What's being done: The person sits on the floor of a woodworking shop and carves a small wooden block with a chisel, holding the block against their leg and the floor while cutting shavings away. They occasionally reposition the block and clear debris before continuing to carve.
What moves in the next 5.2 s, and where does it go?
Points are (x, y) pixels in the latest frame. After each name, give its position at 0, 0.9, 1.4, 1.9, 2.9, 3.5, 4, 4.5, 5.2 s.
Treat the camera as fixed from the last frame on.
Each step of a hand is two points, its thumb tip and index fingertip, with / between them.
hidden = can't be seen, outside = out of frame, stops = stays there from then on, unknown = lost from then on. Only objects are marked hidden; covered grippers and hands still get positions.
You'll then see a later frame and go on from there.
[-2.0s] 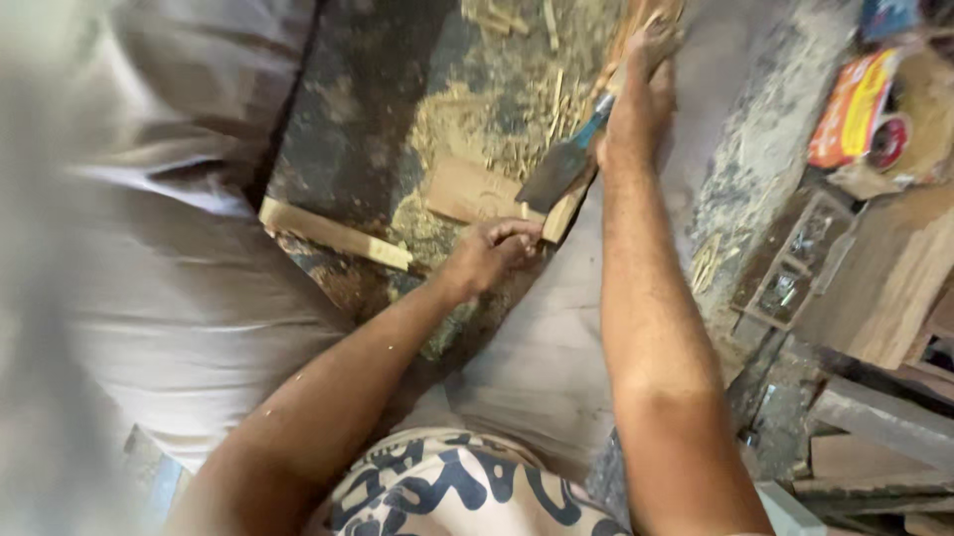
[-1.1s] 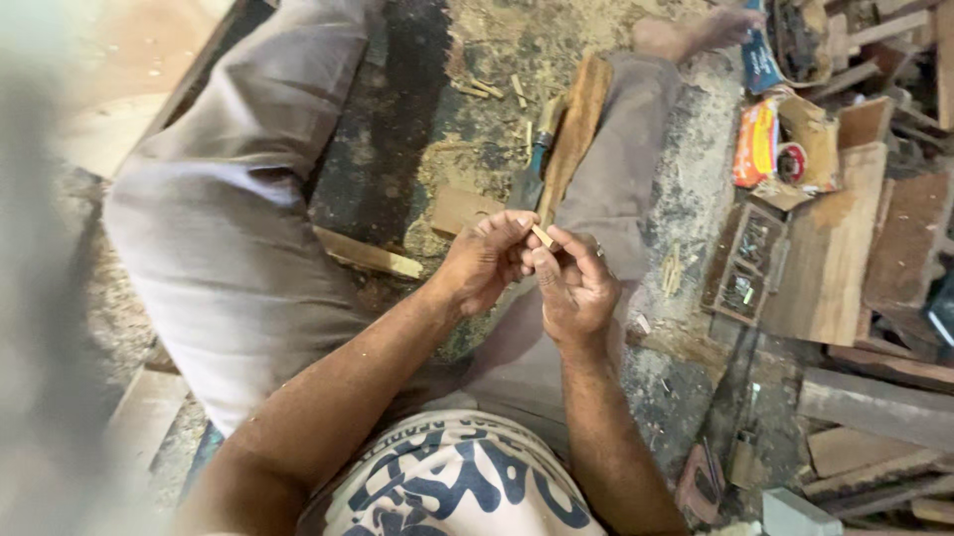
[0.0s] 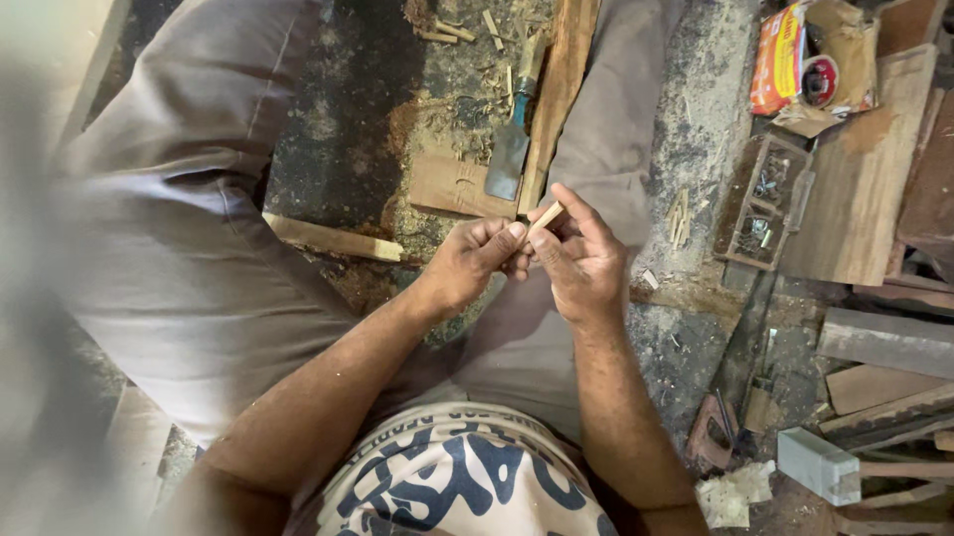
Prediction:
chisel with teal neck and wooden handle: (520, 104) (520, 104) (513, 126) (510, 138) (500, 175) (500, 194) (508, 118) (497, 109) (497, 109)
small thin wooden peg: (544, 219) (512, 217) (489, 244) (482, 230) (490, 243) (489, 257) (491, 234) (540, 213) (667, 275)
left hand: (517, 226)/(529, 252) (508, 242)/(512, 225) (484, 252)/(484, 242) (482, 235)/(484, 241) (493, 246)/(489, 245) (488, 256)/(485, 252) (499, 250)/(493, 237) (526, 224)/(515, 215) (491, 226)/(487, 215)
right hand: (539, 236)/(556, 187) (524, 185)/(519, 174) (516, 84)/(534, 60) unknown

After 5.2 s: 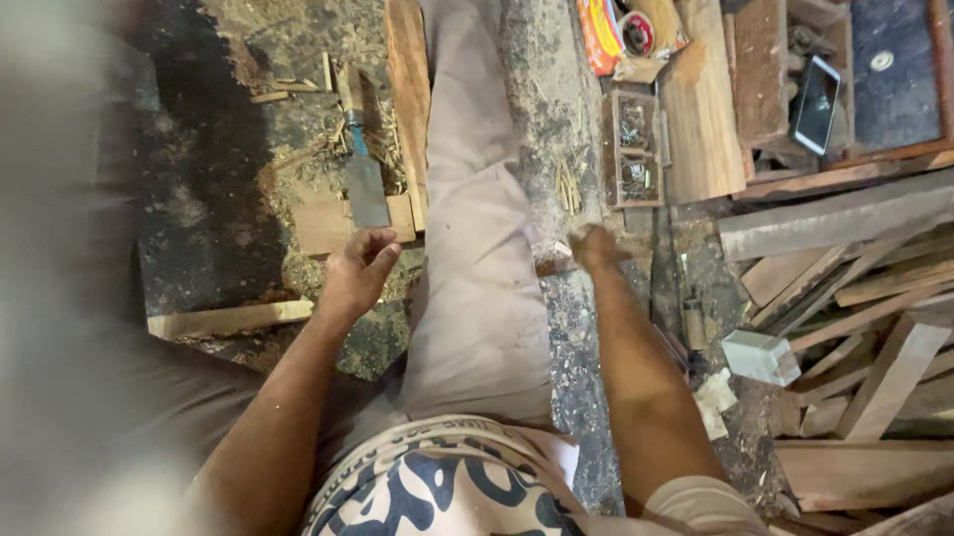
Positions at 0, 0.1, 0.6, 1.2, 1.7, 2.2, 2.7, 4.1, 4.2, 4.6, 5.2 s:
chisel with teal neck and wooden handle: (356, 137) (356, 137) (356, 137) (352, 143) (462, 80) (513, 67) (400, 166) (392, 209) (394, 218) (454, 205) (355, 219)
small thin wooden peg: (575, 235) (574, 210) hidden hidden hidden hidden hidden hidden hidden hidden hidden
short pale wooden stick: hidden hidden hidden hidden hidden hidden (287, 202) (286, 225) (293, 222) (379, 202) (368, 219)
left hand: (393, 247)/(388, 238) (390, 248)/(386, 241) (303, 195)/(314, 201) (326, 240)/(318, 233) (312, 162)/(308, 153) (338, 88)/(332, 76) (263, 201)/(267, 181) (309, 238)/(276, 200) (315, 236)/(288, 199) (367, 213)/(367, 196) (370, 223)/(366, 211)
right hand: (560, 233)/(580, 225) (567, 224)/(588, 214) (547, 208)/(547, 199) (346, 170)/(355, 106) (433, 91)/(446, 68) (495, 69)/(509, 66) (401, 137)/(418, 127) (448, 168)/(449, 151) (487, 186)/(467, 153) (566, 193)/(524, 176) (450, 180)/(436, 170)

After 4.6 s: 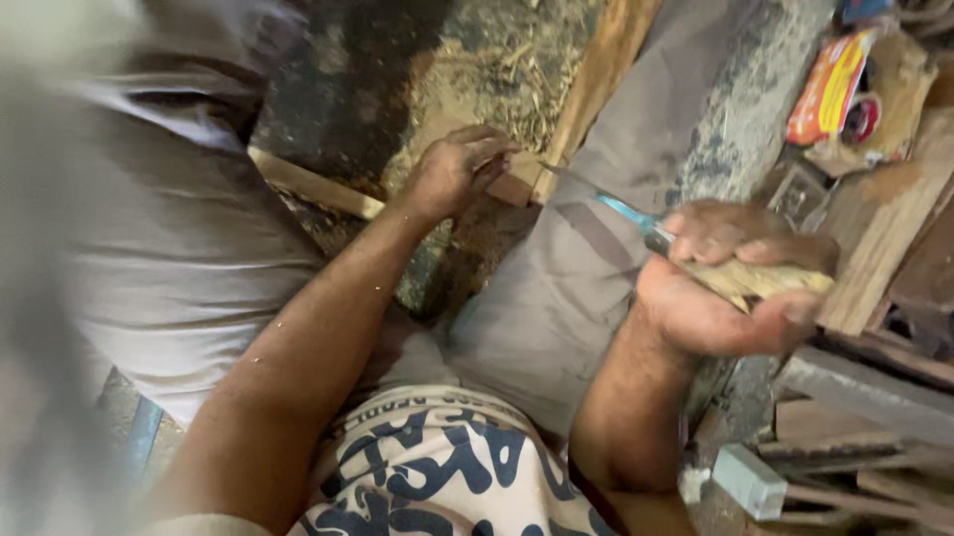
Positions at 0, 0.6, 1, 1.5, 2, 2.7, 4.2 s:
chisel with teal neck and wooden handle: (656, 231) (492, 194) (504, 196) (510, 199) (512, 186) (508, 142) (596, 204)
short pale wooden stick: (522, 156) (493, 163) (498, 163) (504, 160) (495, 164) (477, 176) (463, 157)
left hand: (503, 160)/(515, 143) (492, 168)/(496, 155) (489, 168)/(496, 155) (496, 167)/(502, 155) (498, 169)/(496, 167) (489, 190)/(467, 170) (451, 150)/(429, 149)
right hand: (793, 292)/(736, 237) (682, 208)/(648, 177) (674, 203)/(639, 174) (664, 216)/(638, 189) (649, 219)/(624, 191) (577, 191)/(565, 183) (689, 187)/(656, 178)

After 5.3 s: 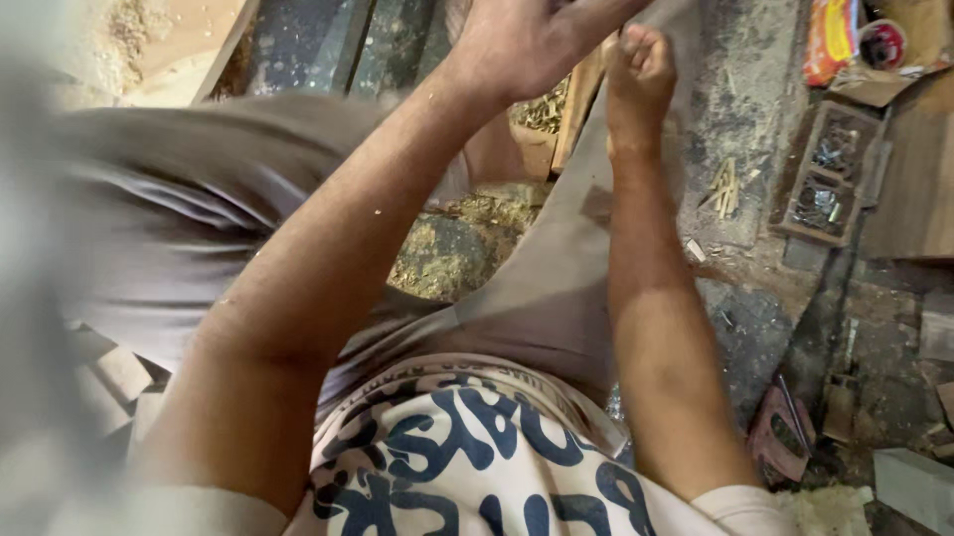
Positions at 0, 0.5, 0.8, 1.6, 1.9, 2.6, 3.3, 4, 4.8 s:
chisel with teal neck and wooden handle: hidden (569, 26) (542, 59) (548, 86) (553, 78) (470, 4) outside (616, 83) (621, 103)
long tapered wooden club: (581, 97) (603, 44) (594, 58) (853, 139) (638, 21) (651, 21) (583, 18) stops
short pale wooden stick: hidden hidden hidden hidden hidden hidden hidden (493, 149) (527, 135)
left hand: (625, 6)/outside (601, 47)/(573, 22) (575, 70)/(562, 32) (566, 105)/(565, 65) (574, 97)/(562, 59) outside (577, 11)/outside (478, 153)/(480, 140) (513, 128)/(529, 121)
right hand: (605, 40)/(615, 36) (548, 119)/(553, 103) (544, 122)/(553, 88) (799, 92)/(844, 42) (651, 190)/(700, 103) (623, 113)/(693, 72) (522, 90)/(533, 59) (571, 83)/(583, 73) (576, 112)/(593, 100)

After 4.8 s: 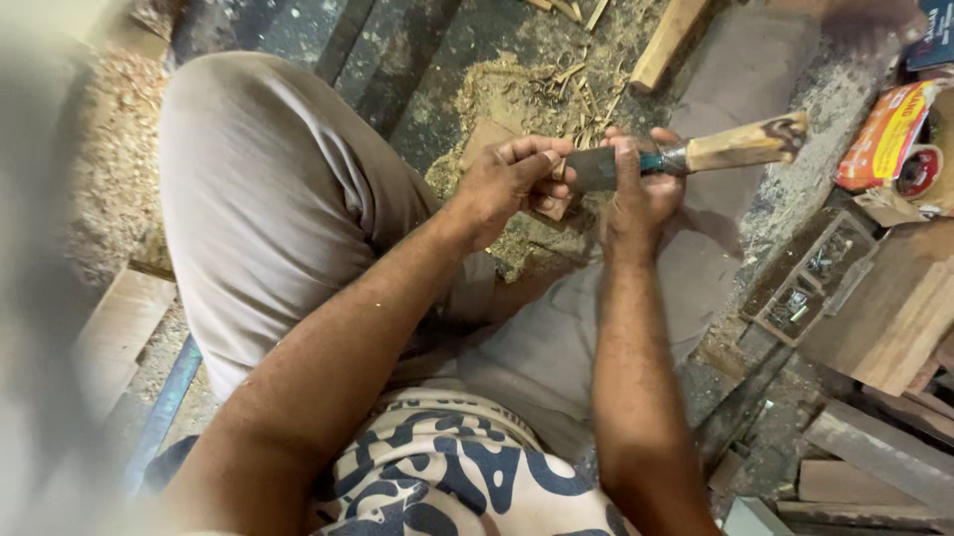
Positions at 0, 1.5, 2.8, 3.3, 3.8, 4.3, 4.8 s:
chisel with teal neck and wooden handle: (671, 158) (606, 226) (687, 325) (642, 271) (621, 266) (601, 229) (617, 284)
short pale wooden stick: (559, 167) (531, 245) (544, 169) (540, 229) (531, 244) (532, 251) (530, 242)
left hand: (547, 154)/(566, 149) (537, 252)/(532, 258) (541, 182)/(550, 159) (533, 239)/(527, 231) (528, 267)/(526, 267) (530, 263)/(525, 269) (532, 271)/(529, 274)
right hand: (618, 149)/(640, 138) (643, 258)/(647, 261) (783, 435)/(761, 359) (722, 361)/(701, 328) (687, 329)/(664, 319) (673, 293)/(639, 285) (734, 356)/(690, 320)

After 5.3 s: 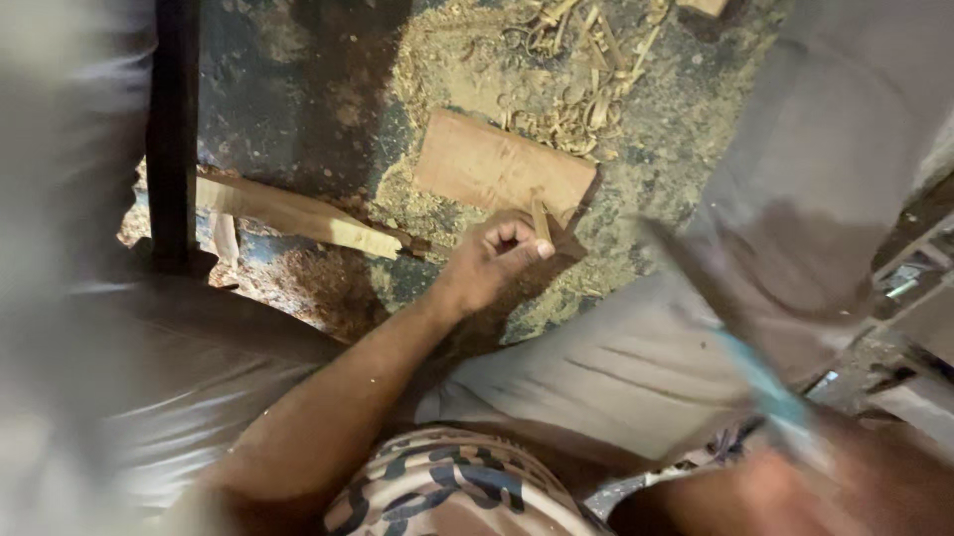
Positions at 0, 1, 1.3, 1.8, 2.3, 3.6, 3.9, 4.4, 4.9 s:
chisel with teal neck and wooden handle: (790, 417) (640, 335) (734, 379) (737, 324) (741, 328) (719, 371) (721, 359) (768, 404) (764, 352)
left hand: (544, 249)/(534, 255) (546, 231)/(542, 237) (537, 224)/(539, 227) (702, 83)/(699, 62) unknown
right hand: outside/(823, 476) (790, 483)/(736, 408) (894, 534)/(849, 455) (820, 468)/(794, 408) (804, 427)/(778, 383) outside/(834, 456) (894, 521)/(839, 436) (938, 521)/(878, 435) outside/(864, 444)

